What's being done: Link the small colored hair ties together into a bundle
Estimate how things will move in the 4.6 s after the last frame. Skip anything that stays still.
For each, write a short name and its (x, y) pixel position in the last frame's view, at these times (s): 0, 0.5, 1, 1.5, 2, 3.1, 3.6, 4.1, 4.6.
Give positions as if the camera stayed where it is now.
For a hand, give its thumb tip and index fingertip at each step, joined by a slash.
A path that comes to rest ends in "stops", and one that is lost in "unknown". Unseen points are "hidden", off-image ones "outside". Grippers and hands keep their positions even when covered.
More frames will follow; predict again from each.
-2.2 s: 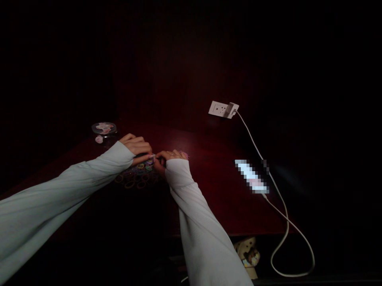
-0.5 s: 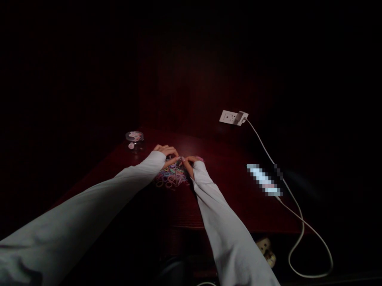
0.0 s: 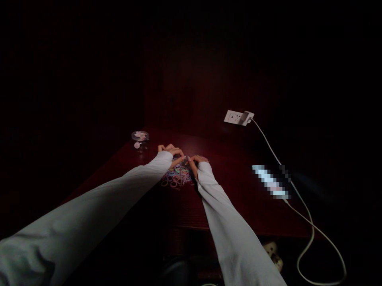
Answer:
pile of colored hair ties: (177, 175) (177, 175) (177, 175) (177, 175) (177, 175) (177, 175) (167, 174) (168, 171) (165, 171)
small pink hair tie: (187, 157) (187, 155) (187, 158) (187, 156) (193, 156) (204, 156) hidden hidden hidden
left hand: (184, 157)/(182, 159) (181, 154)/(179, 156) (183, 157)/(180, 159) (185, 156)/(181, 159) (183, 155)/(180, 158) (170, 151)/(166, 154) (171, 172)/(174, 158) (166, 176)/(173, 162) unknown
right hand: (188, 157)/(186, 165) (191, 157)/(189, 162) (188, 157)/(188, 164) (188, 155)/(188, 162) (193, 153)/(193, 160) (198, 152)/(198, 161) (179, 167)/(180, 165) (168, 183)/(167, 166) (177, 169)/(175, 164)

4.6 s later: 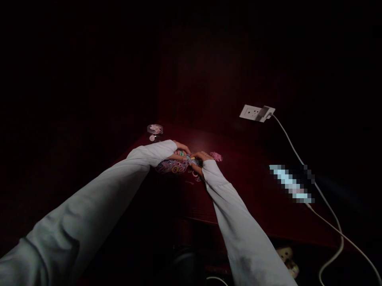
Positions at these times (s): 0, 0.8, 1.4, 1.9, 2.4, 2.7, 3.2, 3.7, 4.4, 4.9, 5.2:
right hand: (190, 163)/(188, 159) (190, 157)/(193, 157) (194, 158)/(193, 153) (193, 159)/(193, 167) (194, 163)/(192, 165) (191, 167)/(191, 166) (191, 162)/(191, 162) (191, 160)/(191, 160) (195, 152)/(192, 161) (194, 154)/(193, 160) (194, 155)/(193, 159)

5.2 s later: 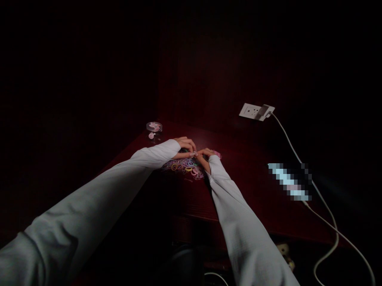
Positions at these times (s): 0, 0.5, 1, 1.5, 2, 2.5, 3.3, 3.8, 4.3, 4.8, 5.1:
right hand: (194, 153)/(193, 157) (194, 152)/(193, 156) (195, 152)/(194, 156) (196, 154)/(196, 158) (202, 152)/(202, 155) (196, 152)/(196, 157) (197, 150)/(196, 155) (197, 151)/(197, 155) (196, 153)/(196, 157) stops

